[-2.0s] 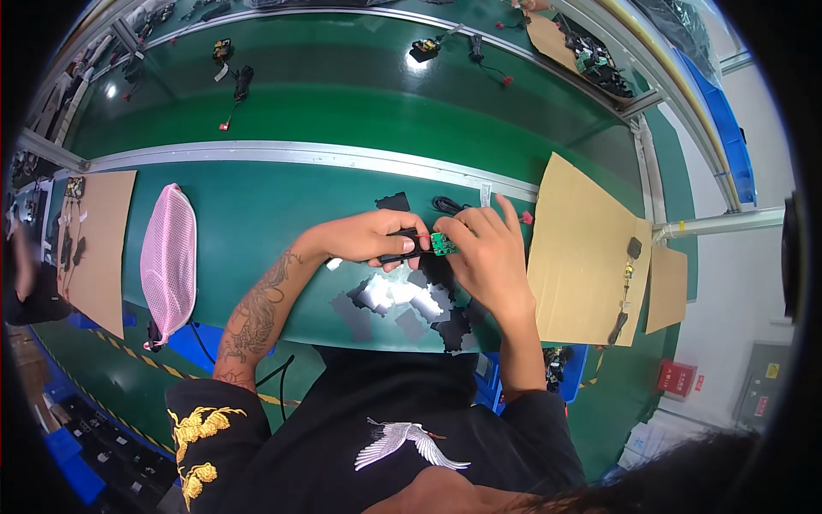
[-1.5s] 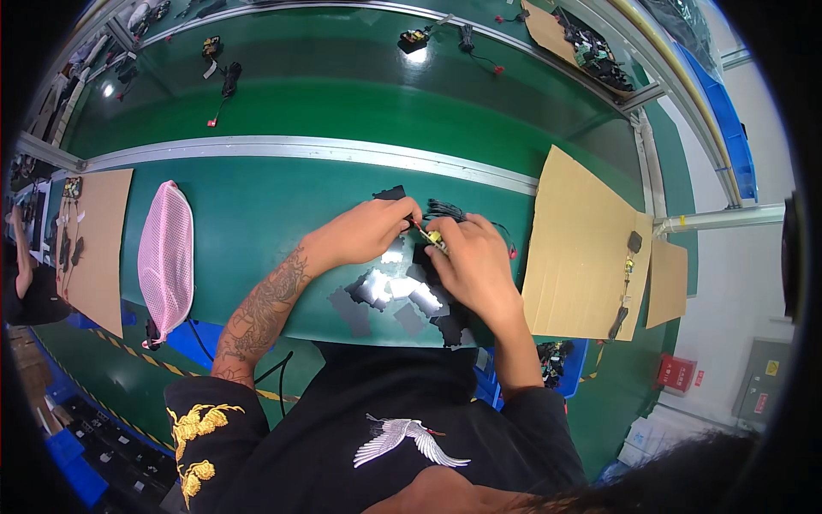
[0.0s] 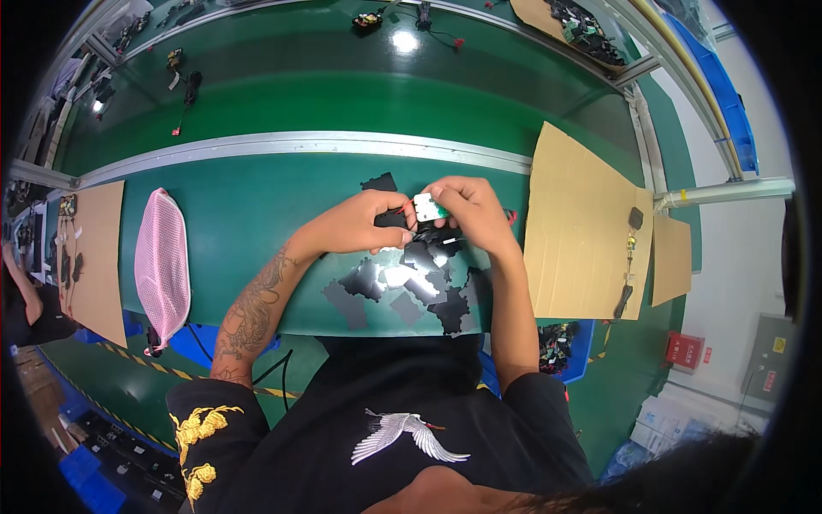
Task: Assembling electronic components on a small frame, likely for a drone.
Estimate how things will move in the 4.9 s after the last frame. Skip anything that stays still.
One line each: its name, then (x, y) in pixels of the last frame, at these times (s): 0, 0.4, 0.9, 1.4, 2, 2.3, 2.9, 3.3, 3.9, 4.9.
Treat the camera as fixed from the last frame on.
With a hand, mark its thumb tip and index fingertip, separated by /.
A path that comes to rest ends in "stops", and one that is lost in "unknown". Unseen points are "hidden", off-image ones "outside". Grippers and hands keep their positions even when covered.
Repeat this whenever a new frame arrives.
black plastic housing: (392, 220) (388, 211) (403, 211) (405, 213) (402, 205) (403, 206) (400, 212) (405, 221) (400, 234) (407, 216)
small green circuit board with cable: (429, 207) (419, 175) (417, 167) (424, 174) (412, 165) (411, 165) (415, 167) (424, 184) hidden (437, 218)
left hand: (405, 236)/(406, 227) (391, 185)/(411, 195) (400, 200)/(418, 193) (408, 204)/(421, 201) (406, 209)/(419, 186) (404, 211)/(418, 188) (403, 198)/(418, 190) (407, 208)/(423, 205) (412, 221)/(421, 226) (403, 213)/(414, 214)
right hand: (433, 192)/(423, 199) (441, 203)/(444, 193) (413, 219)/(423, 204) (436, 213)/(442, 194) (415, 213)/(411, 184) (416, 215)/(416, 190) (417, 219)/(414, 191) (454, 189)/(425, 159) (435, 231)/(420, 211) (429, 234)/(430, 205)

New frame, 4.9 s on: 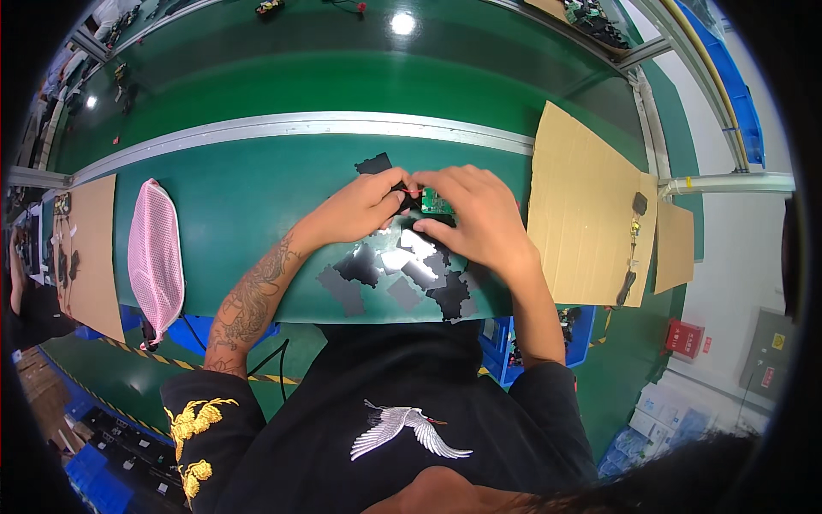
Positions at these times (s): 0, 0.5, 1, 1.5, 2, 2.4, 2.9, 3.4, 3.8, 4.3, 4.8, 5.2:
black plastic housing: (405, 198) (383, 174) (384, 178) (388, 190) (387, 191) (389, 191) (383, 201) (379, 202) (378, 205) (375, 202) (383, 192) (386, 187)
small green circuit board with cable: (435, 200) (402, 193) (392, 198) (397, 200) (398, 198) (399, 202) (396, 204) (394, 211) (394, 211) (395, 203) (400, 187) (402, 184)
left hand: (400, 195)/(411, 196) (379, 164)/(390, 158) (375, 174)/(388, 158) (394, 196)/(401, 171) (395, 196)/(402, 168) (400, 196)/(401, 170) (399, 202)/(396, 178) (395, 196)/(388, 185) (396, 200)/(386, 189) (389, 192)/(378, 181) (399, 208)/(397, 171) (393, 221)/(396, 161)
right hand: (427, 217)/(428, 187) (399, 224)/(404, 176) (383, 212)/(395, 186) (388, 211)/(401, 191) (389, 211)/(400, 185) (390, 213)/(397, 190) (382, 218)/(401, 185) (384, 222)/(397, 196) (390, 221)/(399, 200) (399, 213)/(401, 195) (397, 205)/(406, 180) (397, 203)/(405, 177)

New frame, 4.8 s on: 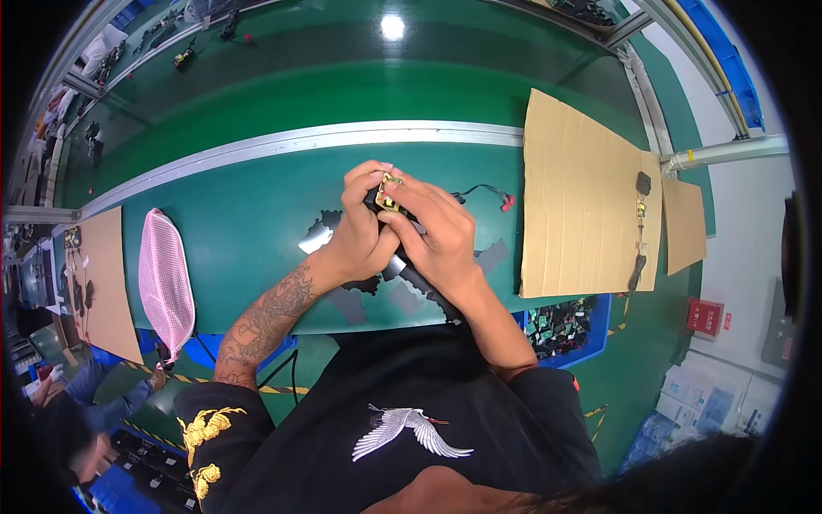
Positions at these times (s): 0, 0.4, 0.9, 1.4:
left hand: (393, 215)/(384, 179) (389, 228)/(384, 169) (399, 233)/(383, 173) (395, 235)/(374, 175)

